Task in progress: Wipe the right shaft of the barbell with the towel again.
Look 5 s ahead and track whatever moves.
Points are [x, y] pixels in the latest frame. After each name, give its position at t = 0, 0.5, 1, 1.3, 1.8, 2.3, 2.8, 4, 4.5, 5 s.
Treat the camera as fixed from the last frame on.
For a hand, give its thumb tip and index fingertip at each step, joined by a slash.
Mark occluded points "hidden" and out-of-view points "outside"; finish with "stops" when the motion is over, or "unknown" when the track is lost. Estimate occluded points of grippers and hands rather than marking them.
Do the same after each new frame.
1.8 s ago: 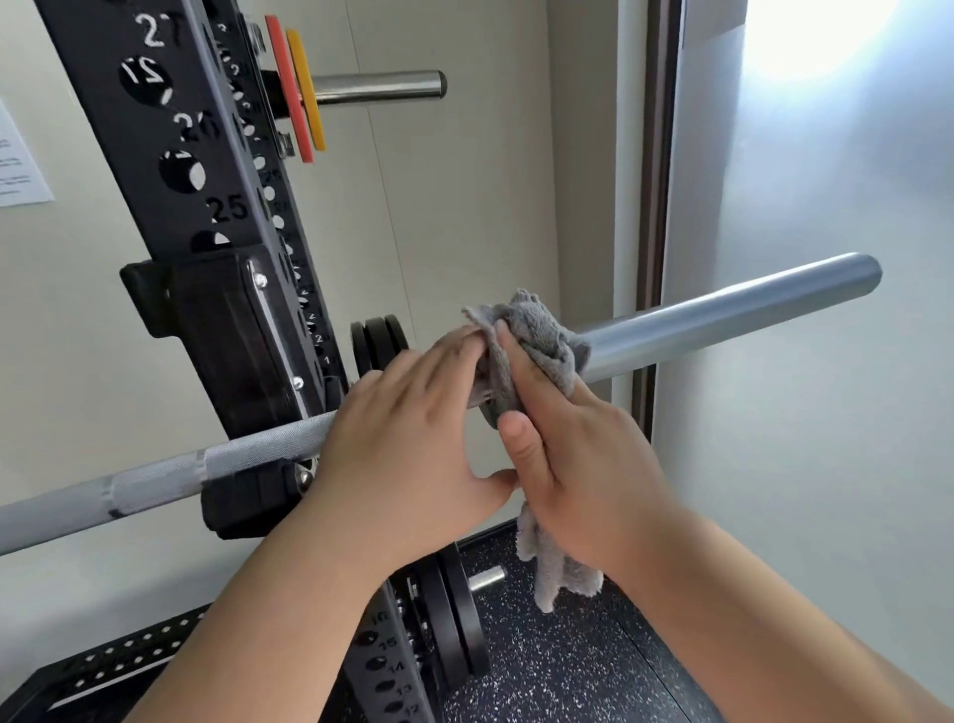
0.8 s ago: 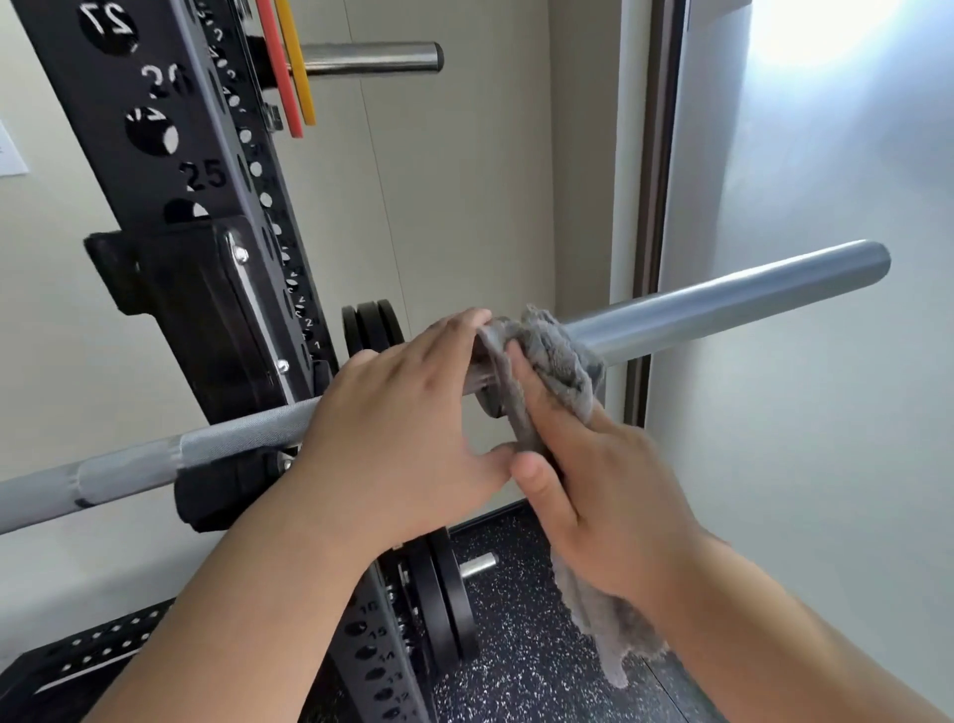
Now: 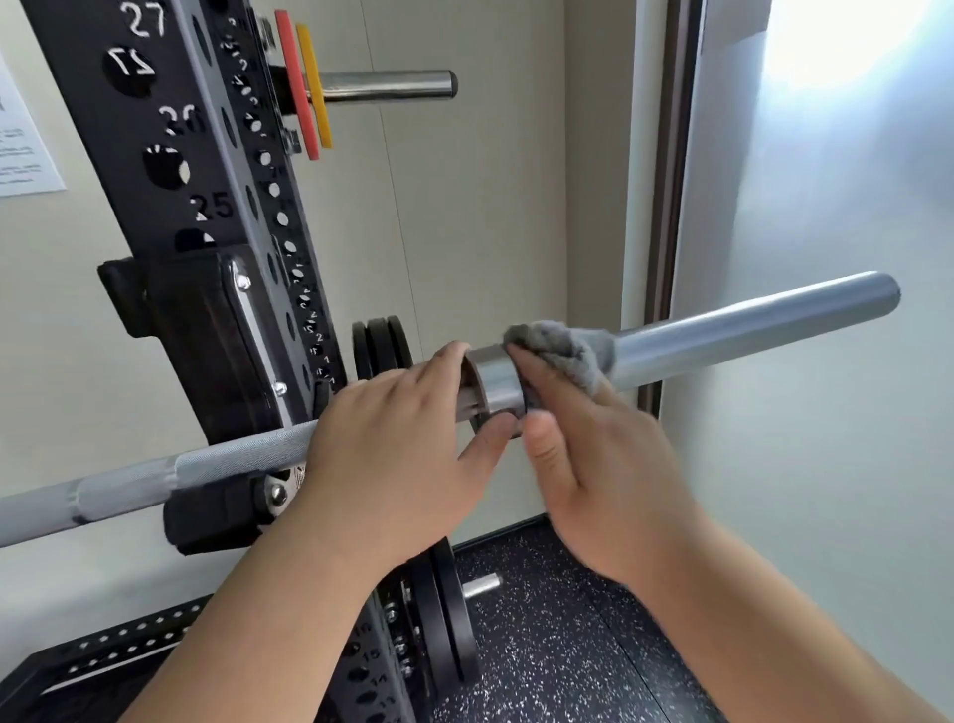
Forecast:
grey towel: [566, 355] [593, 547] [617, 320] [647, 523] [663, 313] [699, 320] [826, 456] [878, 407] [885, 391] [825, 269]
left hand: [513, 403]/[474, 320] [511, 372]/[487, 311] [497, 366]/[487, 328] [470, 371]/[487, 359] [540, 375]/[520, 342] [642, 363]/[580, 352] [700, 330]/[646, 338] [753, 347]/[662, 340] [752, 344]/[659, 341] [735, 395]/[668, 319]
right hand: [524, 403]/[522, 343] [533, 381]/[532, 333] [571, 342]/[571, 323] [603, 351]/[599, 318] [622, 349]/[608, 317] [668, 356]/[633, 310] [784, 313]/[745, 282] [896, 289]/[882, 260] [915, 270]/[882, 248] [844, 299]/[801, 280]

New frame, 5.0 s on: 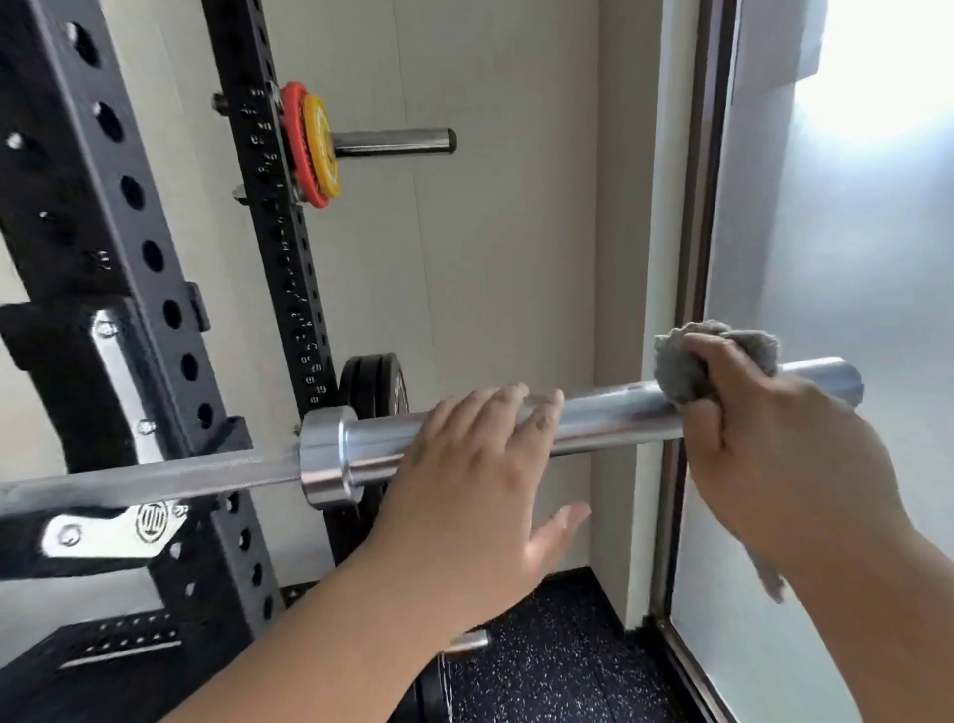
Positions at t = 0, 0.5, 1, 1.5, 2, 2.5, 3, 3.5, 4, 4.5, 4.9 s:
grey towel: [708, 358] [381, 590] [232, 406] [195, 579] [198, 645] [169, 596] [180, 526] [8, 584] [83, 594] [28, 603] [20, 637]
left hand: [580, 493]/[541, 396] [220, 419]/[237, 404] outside [16, 444]/outside [60, 432]/outside [8, 436]/[4, 504] outside/[12, 500] outside outside outside outside
right hand: [718, 396]/[692, 366] [307, 455]/[355, 385] [168, 441]/[232, 415] [247, 565]/[186, 457] [261, 573]/[250, 450] [209, 551]/[199, 443] [176, 519]/[202, 434] [76, 539]/[9, 427] [137, 510]/[79, 421] [98, 538]/outside [71, 506]/outside

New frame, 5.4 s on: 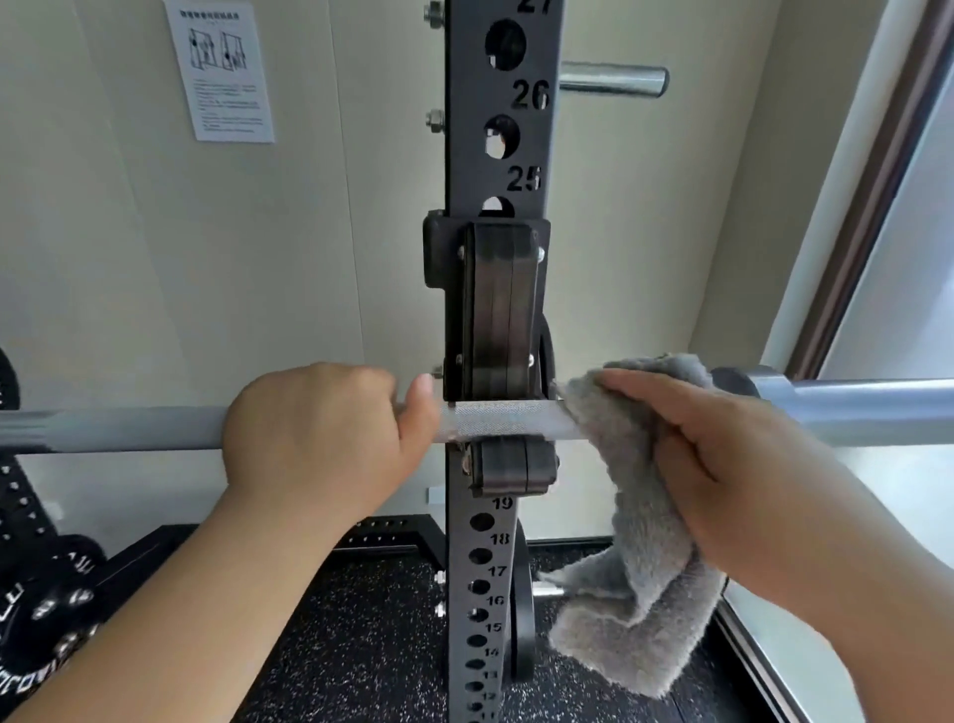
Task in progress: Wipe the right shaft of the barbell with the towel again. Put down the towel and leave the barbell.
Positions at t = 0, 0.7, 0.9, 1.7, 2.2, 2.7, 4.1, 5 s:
grey towel: [641, 522] [577, 566] [606, 535] outside outside outside outside hidden
left hand: [419, 371]/[358, 431] [400, 372]/[374, 430] [398, 368]/[375, 423] [17, 549]/[61, 539] outside outside outside unknown
right hand: [660, 419]/[585, 363] [594, 481]/[559, 377] [630, 472]/[596, 369] [192, 592]/[133, 454] [94, 644]/[30, 623] [43, 656]/[57, 614] outside unknown

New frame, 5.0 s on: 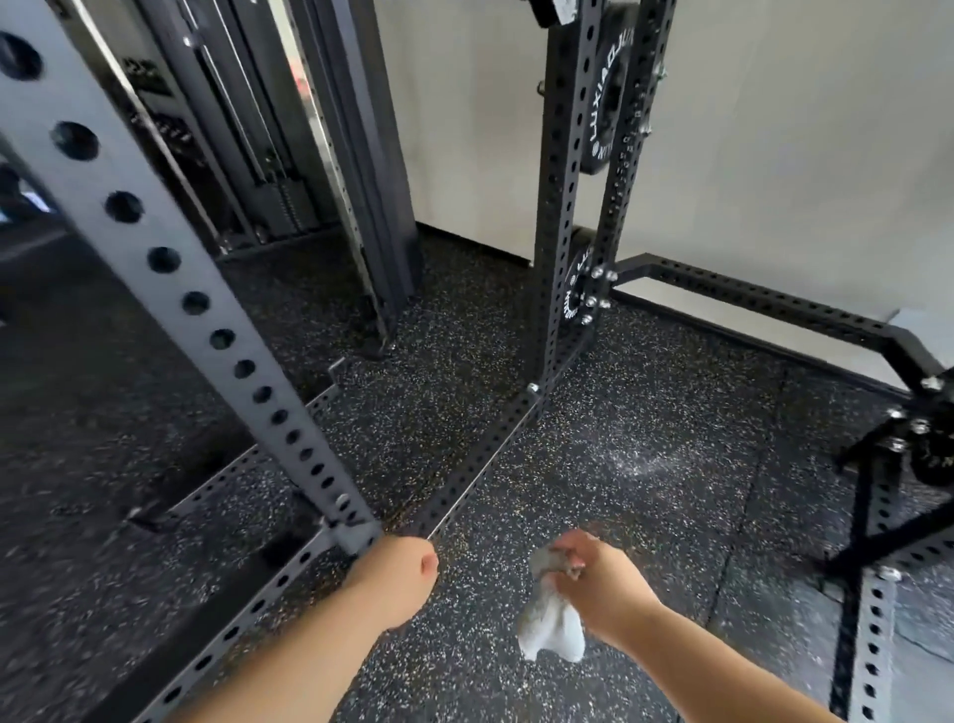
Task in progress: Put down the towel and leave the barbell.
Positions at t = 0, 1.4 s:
grey towel: [550, 611] [260, 542]
left hand: [429, 559]/[421, 581] [196, 562]/[198, 579]
right hand: [554, 571]/[548, 556] [269, 520]/[263, 489]

